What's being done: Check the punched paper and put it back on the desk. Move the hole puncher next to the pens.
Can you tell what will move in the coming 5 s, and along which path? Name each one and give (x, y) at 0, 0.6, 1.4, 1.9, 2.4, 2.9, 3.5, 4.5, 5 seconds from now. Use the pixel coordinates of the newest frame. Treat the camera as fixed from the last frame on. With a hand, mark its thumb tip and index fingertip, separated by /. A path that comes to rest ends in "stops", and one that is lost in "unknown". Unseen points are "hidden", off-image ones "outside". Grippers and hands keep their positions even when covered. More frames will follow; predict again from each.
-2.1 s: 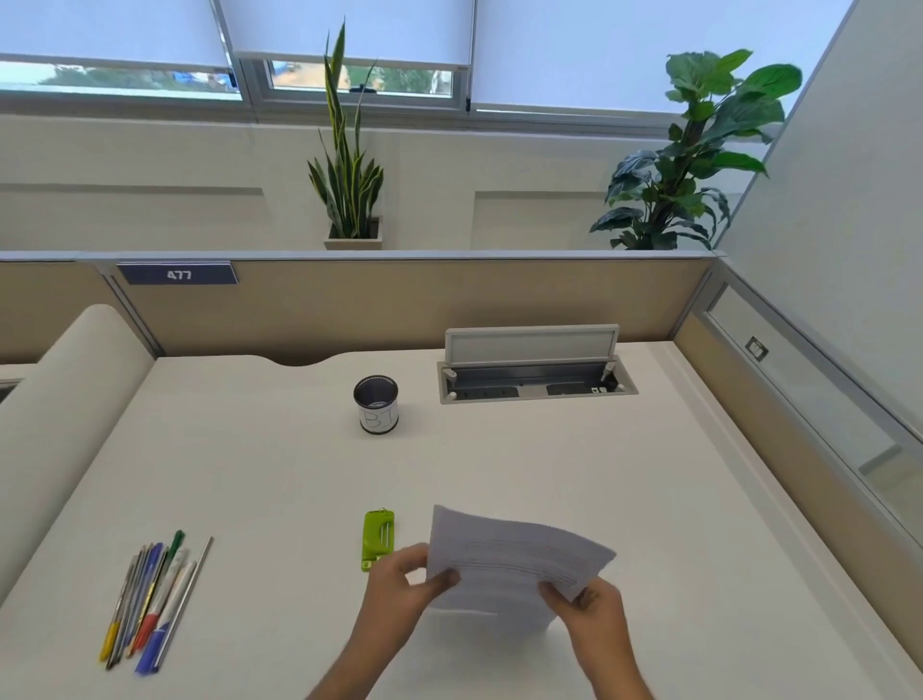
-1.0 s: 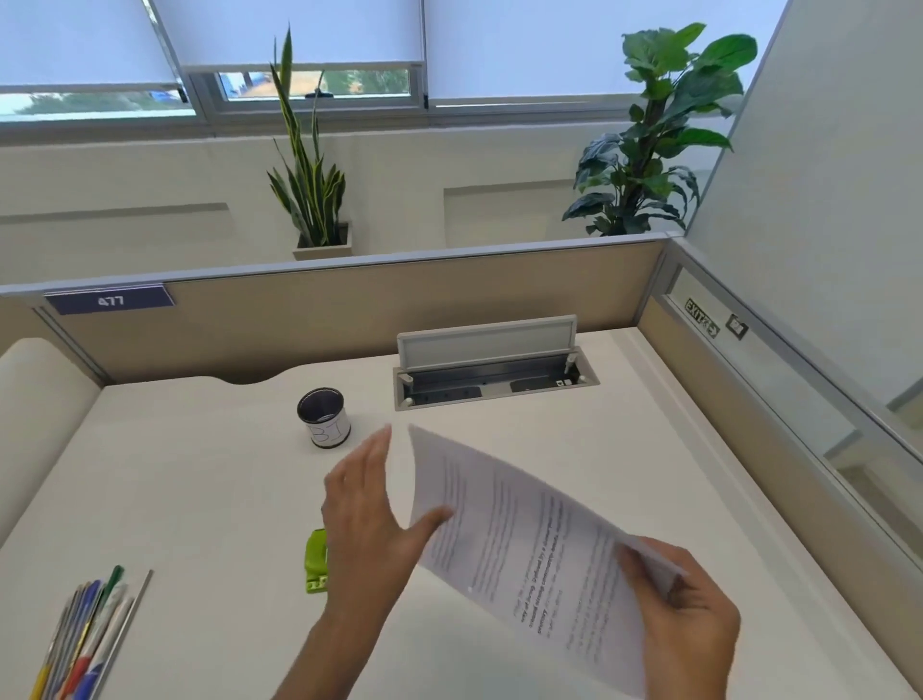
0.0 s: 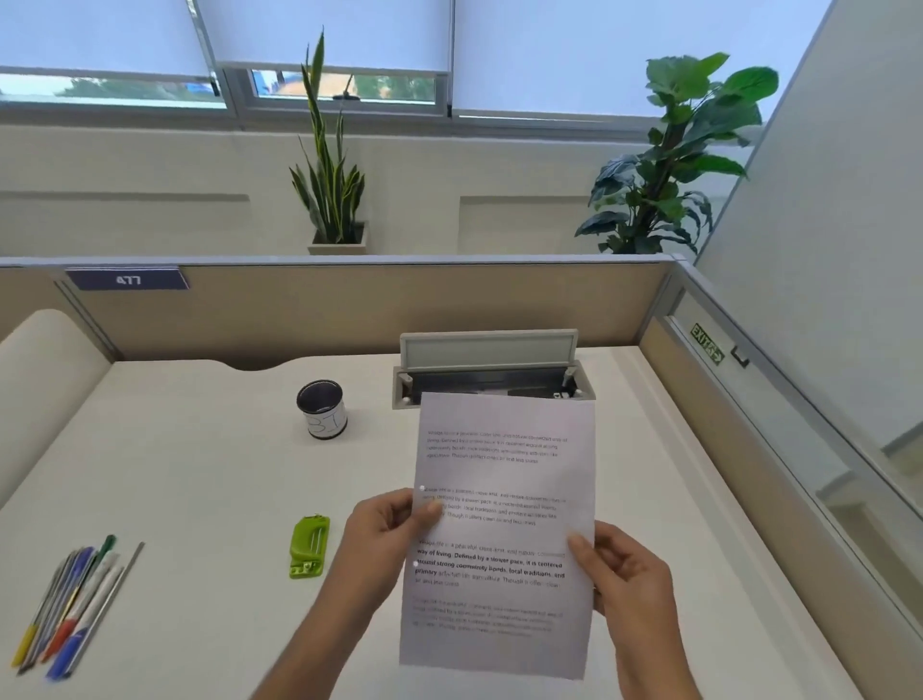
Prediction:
printed sheet of paper: (502, 534) (524, 567) (641, 523) (651, 538) (645, 546) (642, 547) (626, 535) stops
left hand: (441, 493)/(448, 498) (450, 517)/(443, 527) (579, 499)/(578, 505) (597, 521)/(596, 526) (591, 529)/(590, 534) (590, 526)/(582, 537) (559, 532)/(553, 540) (307, 557)/(289, 547) (308, 530)/(292, 531)
right hand: (571, 537)/(564, 527) (595, 546)/(587, 542) (692, 506)/(697, 500) (698, 524)/(704, 524) (688, 534)/(697, 536) (688, 535)/(704, 540) (636, 551)/(659, 560) (357, 575)/(373, 578) (334, 581)/(342, 570)

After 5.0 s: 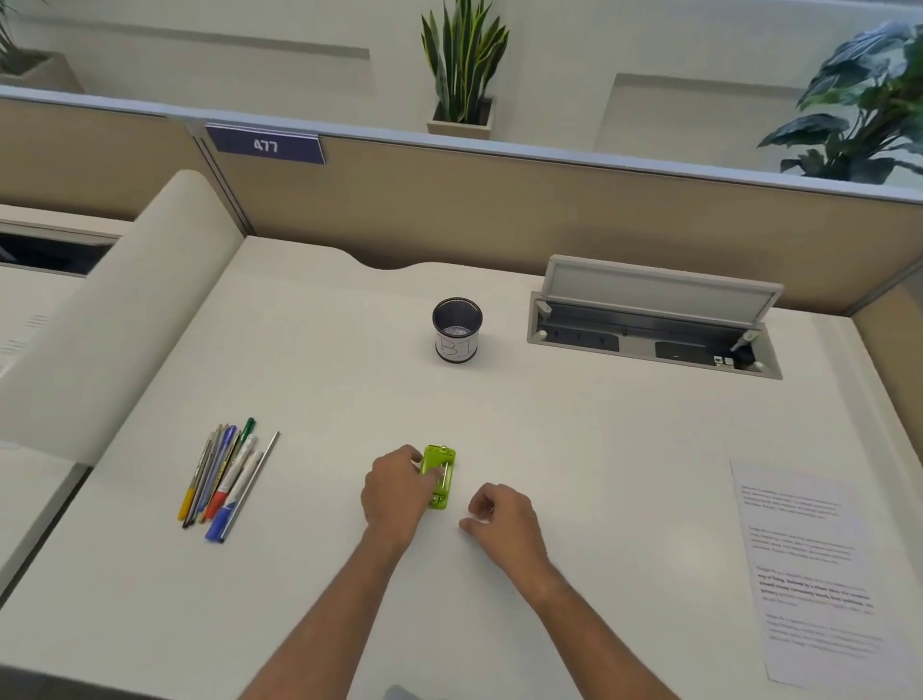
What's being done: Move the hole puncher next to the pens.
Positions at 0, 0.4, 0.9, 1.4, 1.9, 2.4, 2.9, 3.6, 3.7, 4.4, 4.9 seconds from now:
green hole puncher: (438, 475) (439, 475) (421, 471) (361, 488) (325, 483) (313, 472) (306, 477) stops
left hand: (439, 466)/(421, 462) (433, 471)/(420, 474) (412, 468)/(409, 469) (348, 488)/(351, 476) (306, 475)/(303, 472) (293, 468)/(292, 464) (352, 477)/(349, 457) (393, 498)/(393, 495) (392, 499)/(392, 494) (415, 484)/(399, 438) (412, 480)/(399, 438)
right hand: (463, 526)/(471, 517) (464, 524)/(474, 513) (459, 522)/(470, 514) (463, 530)/(471, 519) (346, 524)/(366, 470) (344, 570)/(349, 524) (435, 497)/(461, 448) (436, 479)/(447, 453) (434, 483)/(455, 439) (438, 466)/(441, 452) (440, 463)/(442, 465)

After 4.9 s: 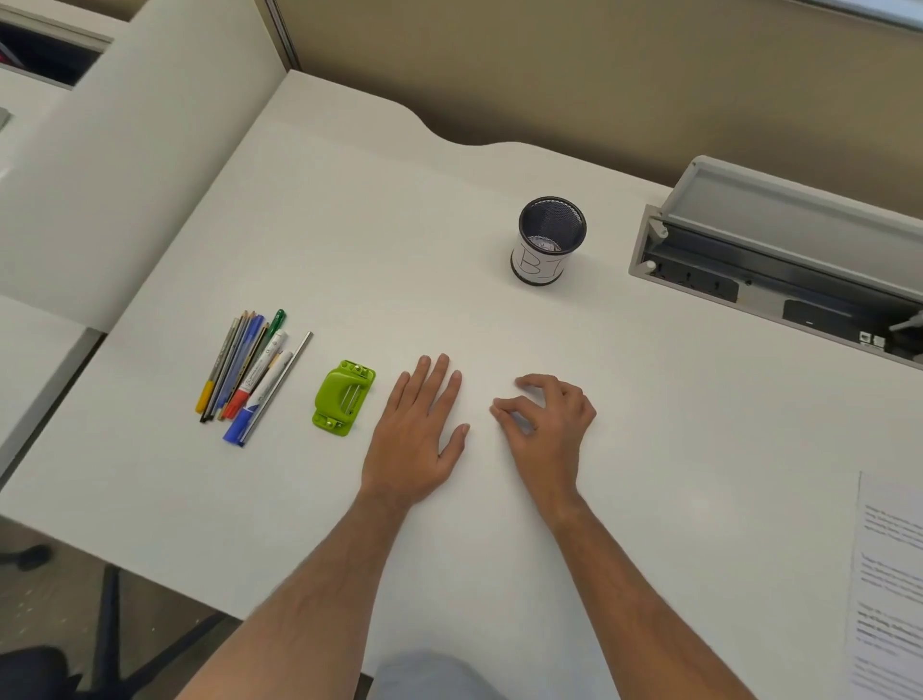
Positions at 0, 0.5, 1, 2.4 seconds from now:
right hand: (498, 406)/(499, 409) (520, 399)/(510, 404) (535, 362)/(531, 365) (554, 237)/(569, 244)

